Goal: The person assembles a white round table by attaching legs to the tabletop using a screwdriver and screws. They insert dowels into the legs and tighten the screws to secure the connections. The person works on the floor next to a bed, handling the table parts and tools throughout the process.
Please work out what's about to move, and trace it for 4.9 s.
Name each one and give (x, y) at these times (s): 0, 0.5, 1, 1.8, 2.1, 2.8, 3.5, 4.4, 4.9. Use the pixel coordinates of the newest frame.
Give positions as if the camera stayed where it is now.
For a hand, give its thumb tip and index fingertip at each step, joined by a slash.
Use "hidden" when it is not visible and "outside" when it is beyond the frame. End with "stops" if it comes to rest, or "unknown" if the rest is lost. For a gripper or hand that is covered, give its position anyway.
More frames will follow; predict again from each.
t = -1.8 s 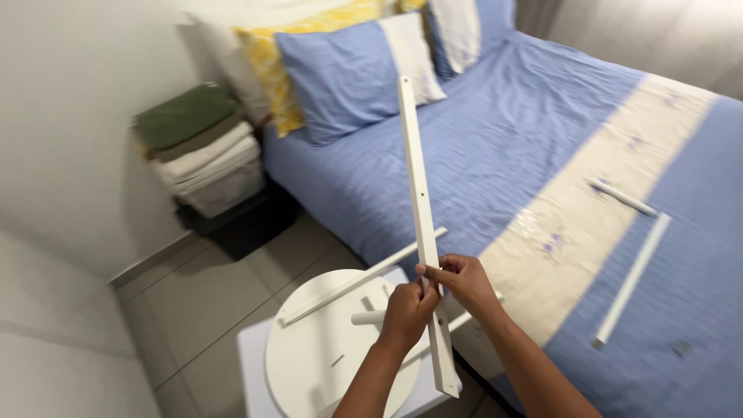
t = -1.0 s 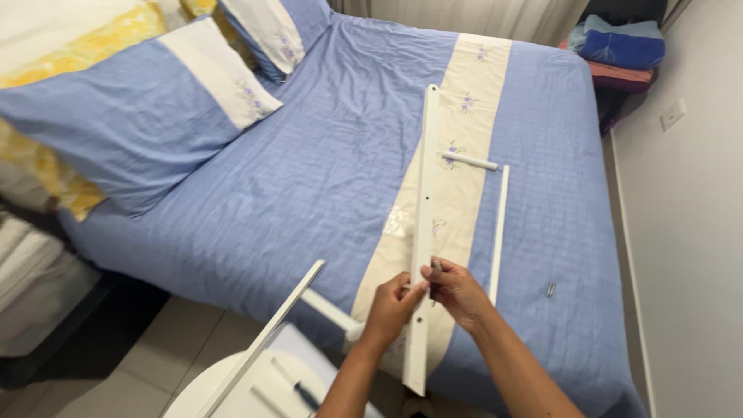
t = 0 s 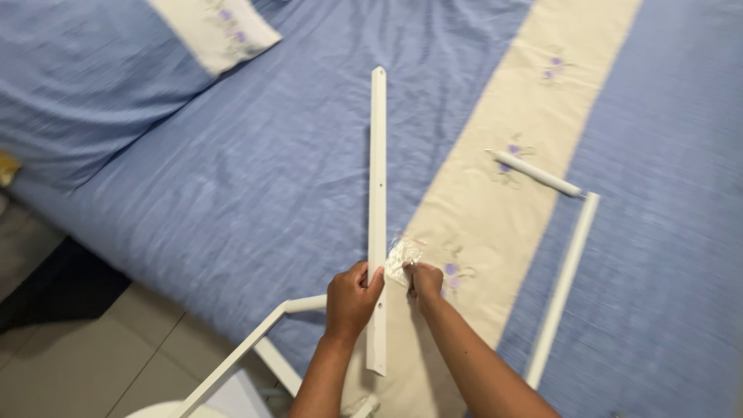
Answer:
long white table leg: (377, 221) (355, 195) (463, 235) (471, 249) (485, 245) (494, 227) (500, 222) stops
long white table leg: (563, 290) (563, 290) (563, 290) (587, 333) (595, 318) (603, 293) (610, 290) stops
short white round crossbar: (316, 303) (293, 286) (381, 269) (381, 278) (396, 272) (403, 252) (495, 315) (508, 317) (512, 317)
short white crossbar with end screws: (537, 174) (537, 174) (537, 174) (537, 174) (599, 177) (608, 162) (602, 161) stops
small clear zip bag: (404, 258) (280, 168) stops
long metal screw: (471, 286) (497, 277) (522, 268) (571, 296) (589, 307) (598, 281) (606, 324) (569, 345) (540, 329)
left hand: (381, 269)/(370, 282) (363, 249)/(357, 260) (453, 273)/(438, 278) (447, 297)/(432, 297) (463, 290)/(445, 292) (468, 270)/(452, 269) (565, 349)/(555, 348) (516, 331)/(530, 331) (543, 333)/(548, 319)
right hand: (406, 263)/(411, 273) (357, 223)/(350, 220) (514, 262)/(512, 262) (569, 317)/(584, 317) (578, 301)/(588, 297) (593, 276)/(600, 274) (593, 319)/(597, 313) (561, 344)/(576, 335) (539, 331)/(537, 310)

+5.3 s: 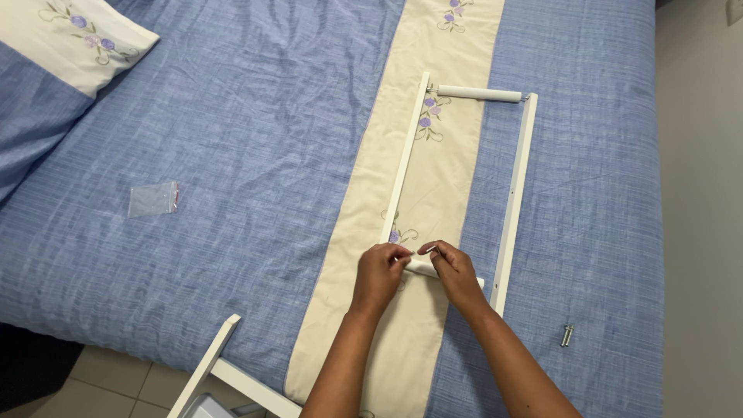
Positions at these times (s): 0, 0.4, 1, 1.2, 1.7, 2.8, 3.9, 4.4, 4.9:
short white round crossbar: (432, 269) (434, 271) (412, 258) (408, 258) (409, 263) (416, 268) (419, 268) (422, 266) (426, 270)
long metal screw: (412, 254) (372, 248) (361, 243) (363, 244) (367, 250) (371, 253) (376, 255) (373, 250) (377, 246)
left hand: (410, 257)/(409, 253) (368, 243)/(367, 235) (359, 237)/(357, 233) (369, 236)/(366, 229) (376, 239)/(373, 231) (375, 245)/(374, 243) (379, 249)/(377, 250) (369, 243)/(370, 244) (347, 253)/(341, 255)
right hand: (431, 254)/(421, 254) (413, 264)/(416, 253) (401, 264)/(406, 245) (397, 262)/(401, 243) (398, 266)/(403, 247) (401, 272)/(404, 255) (408, 275)/(406, 257) (402, 267)/(403, 250) (380, 249)/(393, 231)

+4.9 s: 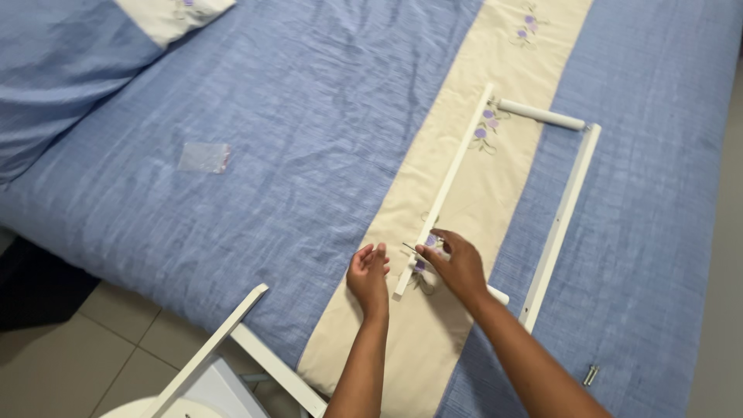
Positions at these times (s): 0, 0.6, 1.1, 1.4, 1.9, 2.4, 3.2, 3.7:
short white round crossbar: (464, 276) (464, 276) (464, 276) (464, 276) (464, 276) (464, 276) (487, 272) (484, 271)
long metal screw: hidden outside outside outside (387, 390) (521, 305) (518, 296) (517, 298)
left hand: (383, 247)/(375, 247) outside outside outside (401, 363)/(400, 358) (486, 288)/(485, 294) (490, 280)/(490, 294) (487, 280)/(490, 291)
right hand: (419, 249)/(433, 234) (234, 401)/(233, 414) outside outside (416, 356)/(417, 359) (528, 307)/(524, 308) (522, 297)/(520, 300) (518, 300)/(516, 304)

